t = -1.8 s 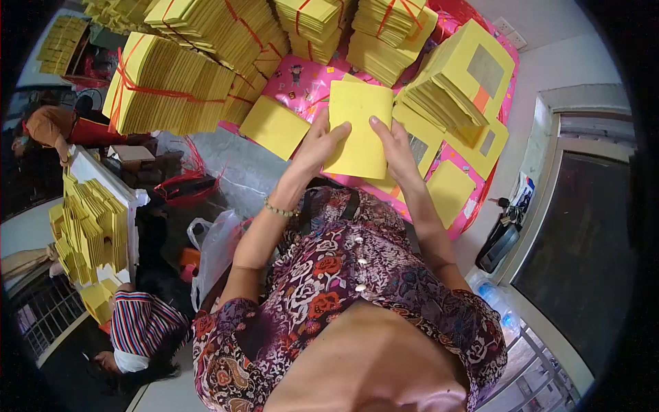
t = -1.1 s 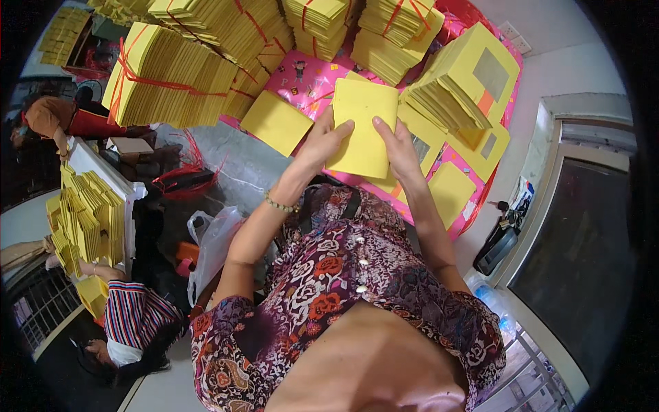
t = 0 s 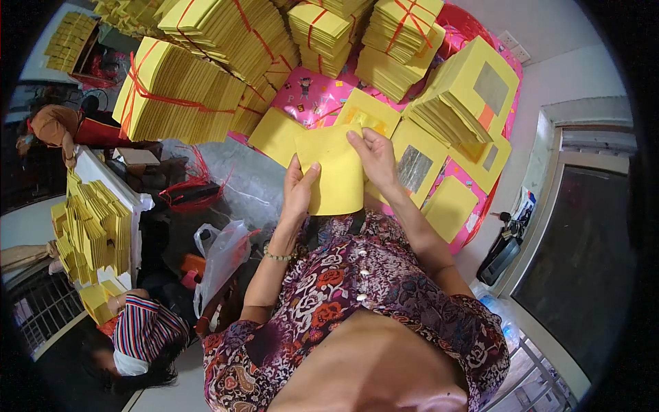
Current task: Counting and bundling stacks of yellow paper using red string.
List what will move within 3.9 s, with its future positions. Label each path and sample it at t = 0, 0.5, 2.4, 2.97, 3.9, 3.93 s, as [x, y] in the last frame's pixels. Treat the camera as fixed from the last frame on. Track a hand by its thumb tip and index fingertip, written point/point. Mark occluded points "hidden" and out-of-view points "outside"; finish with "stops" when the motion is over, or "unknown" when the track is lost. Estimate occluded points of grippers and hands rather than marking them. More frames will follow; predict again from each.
bunch of yellow joss paper sheets: [332, 169] [298, 173] [288, 131] [285, 137] stops
bunch of yellow joss paper sheets: [368, 116] [368, 116] [368, 116] [345, 116] [355, 130] [355, 130]
left hand: [318, 163]/[316, 146] [288, 175]/[287, 162] [304, 136]/[288, 115] [299, 135]/[284, 113] [334, 161]/[338, 158] [334, 161]/[338, 158]
right hand: [349, 135]/[345, 142] [316, 174]/[314, 174] [337, 157]/[347, 146] [347, 167]/[352, 163] [349, 159]/[351, 159] [349, 159]/[351, 159]

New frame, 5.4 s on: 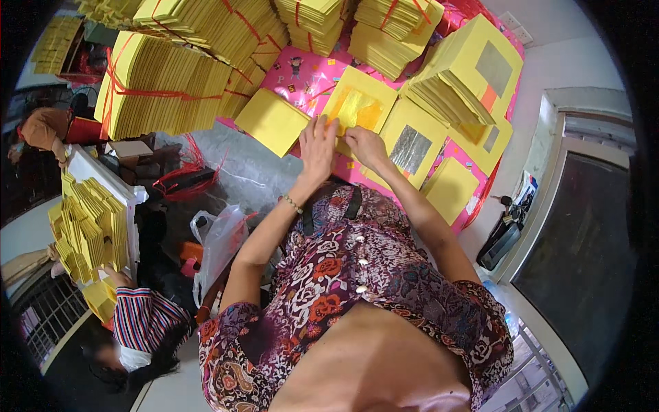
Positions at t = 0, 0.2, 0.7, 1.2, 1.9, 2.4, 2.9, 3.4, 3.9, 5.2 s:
bunch of yellow joss paper sheets: [357, 108] [358, 106] [365, 106] [365, 120] [361, 121] [366, 127] [362, 130] [356, 121] [361, 132] [347, 144]
left hand: [331, 138]/[330, 121] [338, 132]/[339, 129] [353, 120]/[356, 111] [348, 127]/[329, 98] [342, 113]/[346, 101] [356, 134]/[343, 104] [355, 131]/[342, 101] [352, 114]/[346, 97] [352, 130]/[335, 97] [341, 143]/[329, 121]
right hand: [345, 138]/[348, 138] [347, 136]/[350, 134] [381, 112]/[383, 104] [369, 126]/[364, 109] [363, 117]/[364, 108] [369, 130]/[376, 110] [371, 120]/[371, 109] [369, 105]/[360, 103] [373, 124]/[370, 107] [375, 114]/[366, 107]

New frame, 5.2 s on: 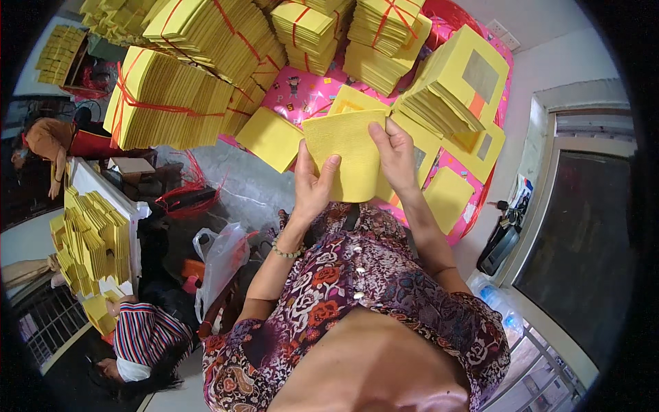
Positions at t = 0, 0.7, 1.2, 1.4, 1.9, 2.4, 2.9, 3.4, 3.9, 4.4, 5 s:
bunch of yellow joss paper sheets: [344, 154] [297, 176] [275, 176] [263, 172] [267, 133] [273, 130] [279, 135] stops
bunch of yellow joss paper sheets: [358, 102] [358, 102] [358, 102] [358, 102] [358, 102] [358, 102] [358, 102] [344, 122] [348, 125] stops
left hand: [338, 156]/[327, 136] [300, 175]/[289, 158] [274, 180]/[263, 167] [265, 179]/[253, 169] [269, 142]/[259, 138] [269, 141]/[250, 129] [282, 142]/[282, 114] [272, 146]/[270, 117] [329, 168]/[330, 160] [328, 164]/[330, 160] [329, 162]/[330, 160]
right hand: [370, 128]/[361, 121] [323, 164]/[319, 164] [306, 181]/[314, 187] [301, 184]/[310, 186] [300, 141]/[309, 137] [302, 143]/[312, 137] [335, 169]/[343, 152] [341, 161]/[346, 160] stops

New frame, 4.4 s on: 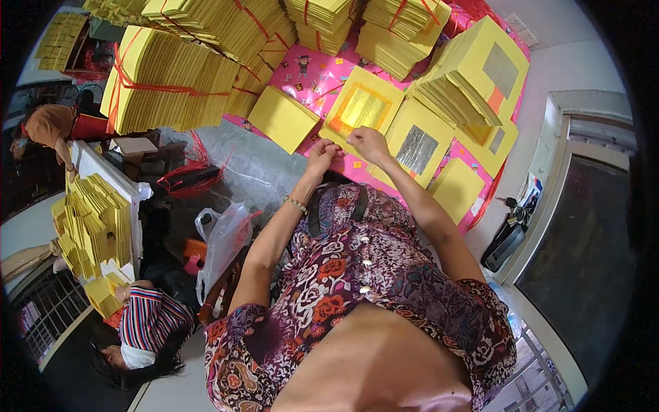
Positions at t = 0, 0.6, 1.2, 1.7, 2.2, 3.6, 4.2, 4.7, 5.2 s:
bunch of yellow joss paper sheets: [362, 110] [362, 110] [366, 106] [354, 118] [353, 136] [370, 118] [370, 124] [363, 118] [363, 121]
left hand: [334, 146]/[336, 143] [335, 145]/[336, 142] [344, 122]/[346, 129] [299, 95]/[340, 95] [299, 96]/[344, 90] [354, 127]/[347, 95] [362, 119]/[352, 92] [357, 107]/[355, 92] [358, 110]/[356, 97]
right hand: [347, 140]/[352, 139] [348, 141]/[352, 140] [353, 134]/[356, 135] [363, 134]/[368, 130] [370, 121]/[373, 117] [368, 128]/[373, 103] [378, 117]/[374, 104] [375, 106]/[365, 104] [374, 108]/[365, 106]

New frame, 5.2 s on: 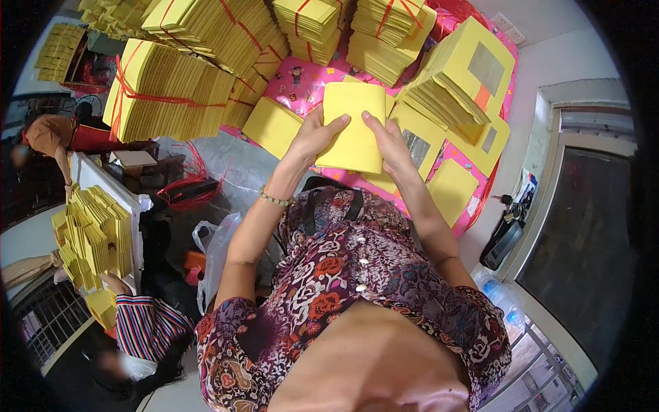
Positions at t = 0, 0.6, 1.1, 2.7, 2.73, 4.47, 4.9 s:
bunch of yellow joss paper sheets: [353, 127] [355, 126] [326, 143] [269, 142] [269, 140] [277, 129] [277, 129]
bunch of yellow joss paper sheets: [369, 98] [369, 98] [369, 98] [369, 98] [369, 98] [353, 118] [352, 118]
left hand: [349, 117]/[347, 105] [348, 126]/[336, 96] [320, 143]/[310, 119] [265, 147]/[256, 140] [264, 144]/[256, 137] [275, 134]/[273, 103] [324, 164]/[327, 151]
right hand: [364, 114]/[356, 113] [366, 122]/[361, 110] [352, 111]/[344, 115] [302, 149]/[308, 146] [302, 144]/[308, 138] [344, 149]/[348, 147] [343, 148]/[347, 147]

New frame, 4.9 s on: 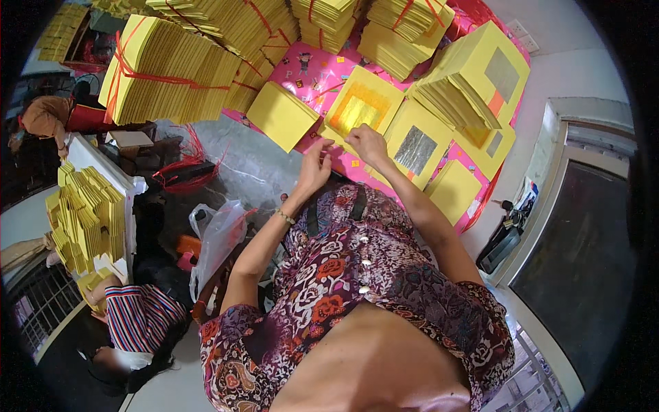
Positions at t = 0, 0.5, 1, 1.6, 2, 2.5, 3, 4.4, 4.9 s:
bunch of yellow joss paper sheets: [361, 110] [362, 110] [362, 109] [361, 109] [361, 110] [361, 109] [361, 110] [359, 152] [362, 113]
left hand: [326, 155]/[330, 142] [333, 154]/[333, 140] [333, 145]/[333, 135] [332, 139]/[332, 134] [332, 140]/[332, 134] [334, 139]/[332, 137] [337, 135]/[331, 138] [343, 134]/[354, 122] [335, 115]/[329, 88]
right hand: [347, 139]/[351, 139] [346, 140]/[351, 139] [347, 141]/[351, 137] [343, 145]/[347, 136] [343, 145]/[349, 135] [344, 144]/[350, 135] [343, 143]/[352, 132] [364, 135]/[360, 118] [375, 129]/[385, 111]

